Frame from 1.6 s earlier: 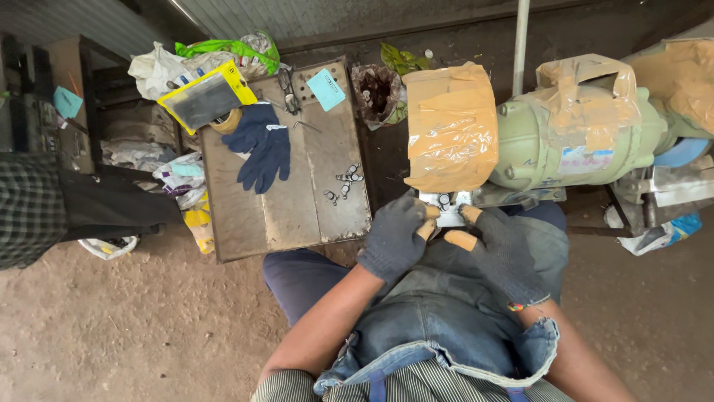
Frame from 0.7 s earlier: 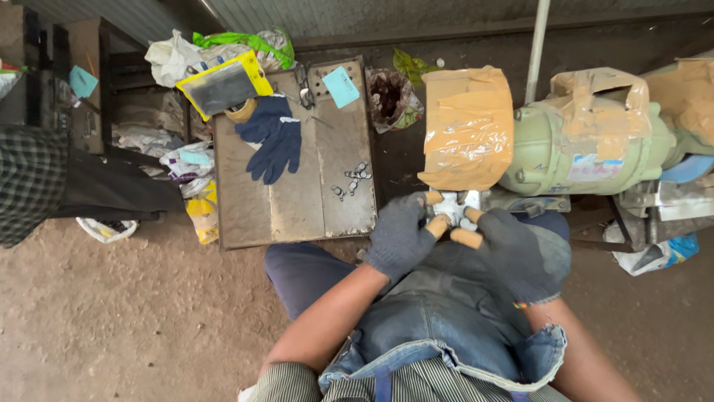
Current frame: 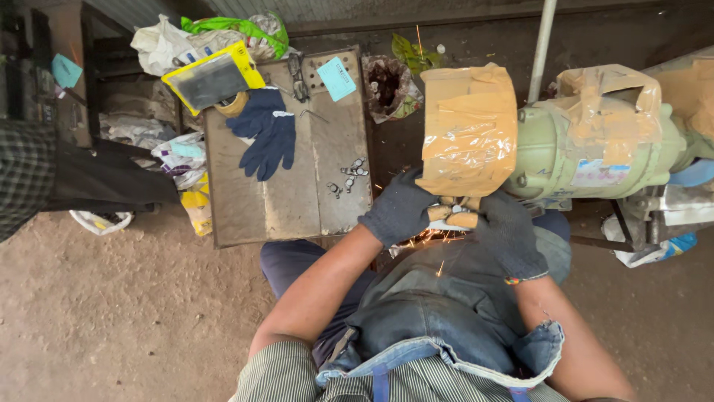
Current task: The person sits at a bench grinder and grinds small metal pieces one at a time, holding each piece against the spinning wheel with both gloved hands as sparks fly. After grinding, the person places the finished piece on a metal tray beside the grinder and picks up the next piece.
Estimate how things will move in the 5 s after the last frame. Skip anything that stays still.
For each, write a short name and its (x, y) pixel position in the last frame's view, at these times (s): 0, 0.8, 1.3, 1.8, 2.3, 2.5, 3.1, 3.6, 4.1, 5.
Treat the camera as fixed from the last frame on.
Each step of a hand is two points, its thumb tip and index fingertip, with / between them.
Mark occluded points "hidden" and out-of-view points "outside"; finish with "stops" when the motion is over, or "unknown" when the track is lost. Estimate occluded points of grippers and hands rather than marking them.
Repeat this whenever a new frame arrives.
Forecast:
small metal piece: (335, 190) (349, 210) (358, 222) (363, 225) (430, 238) (461, 218) (459, 210) (425, 250) hidden hidden
small metal piece: (349, 183) (349, 183) (349, 183) (349, 183) (349, 183) (349, 183) (349, 183) (349, 183) (384, 191) (458, 207)
left hand: (447, 211)/(447, 193) (348, 193)/(340, 172) (353, 223)/(356, 200) (359, 231)/(363, 218) (421, 240)/(421, 219) (438, 225)/(431, 199) (444, 218)/(442, 206) (426, 257)/(423, 243) (372, 202)/(364, 188) (444, 212)/(449, 197)
right hand: (457, 218)/(462, 198) (440, 258)/(447, 241) (424, 268)/(428, 254) (428, 267)/(431, 252) (429, 262)/(433, 231) (459, 231)/(470, 212) (459, 222)/(459, 201) (441, 258)/(447, 240) (430, 268)/(437, 245) (458, 216)/(466, 200)

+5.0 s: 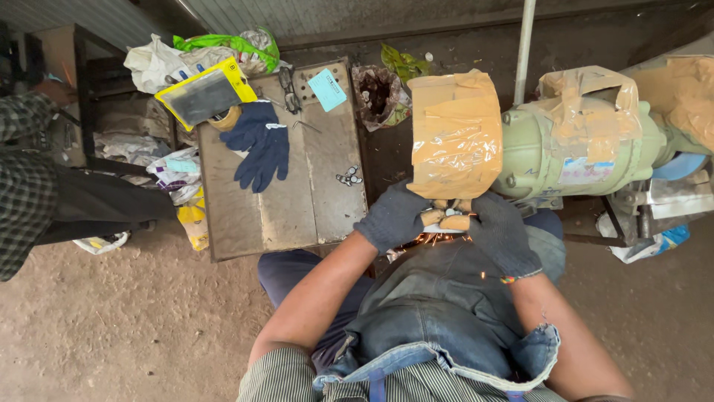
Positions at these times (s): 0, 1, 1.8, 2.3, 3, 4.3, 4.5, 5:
small metal piece: (343, 179) hidden (452, 210) (441, 247) hidden hidden hidden hidden
small metal piece: (356, 180) (356, 180) (356, 180) (356, 180) (338, 207) (447, 209) hidden hidden
small metal piece: (351, 171) (351, 171) (351, 171) (351, 171) (351, 171) (351, 171) (351, 171) (358, 213)
left hand: (438, 215)/(441, 200) (369, 204)/(366, 194) (442, 215)/(444, 200) (434, 257)/(435, 241) (348, 203)/(336, 181) (441, 217)/(442, 202) (436, 256)/(441, 238) (365, 216)/(365, 204)
right hand: (452, 219)/(459, 203) (427, 273)/(435, 253) (449, 222)/(456, 203) (444, 263)/(450, 243) (432, 273)/(437, 256) (448, 220)/(455, 203) (448, 263)/(454, 245) (425, 262)/(432, 245)

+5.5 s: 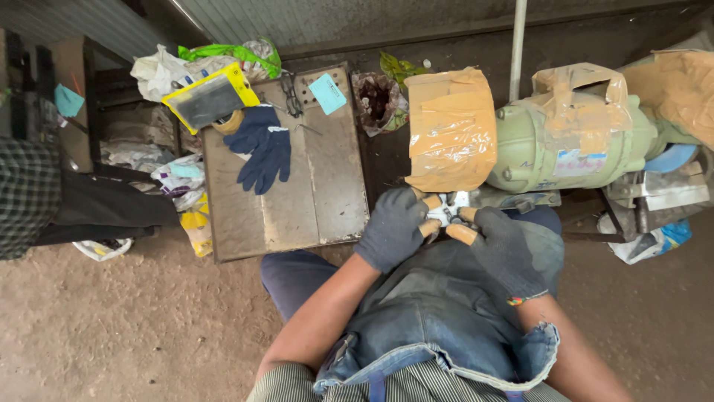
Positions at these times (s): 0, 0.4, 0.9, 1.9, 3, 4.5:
small metal piece: (448, 210) (450, 208) (453, 242) hidden hidden hidden
left hand: (439, 226)/(437, 203) (441, 215)/(439, 203) (432, 260)/(442, 249) (368, 288)/(363, 269) (337, 216)/(314, 193) (323, 206)/(305, 171)
right hand: (451, 230)/(462, 212) (449, 222)/(455, 203) (451, 264)/(454, 244) (511, 184)/(529, 197) (439, 263)/(452, 254) (391, 315)/(437, 298)

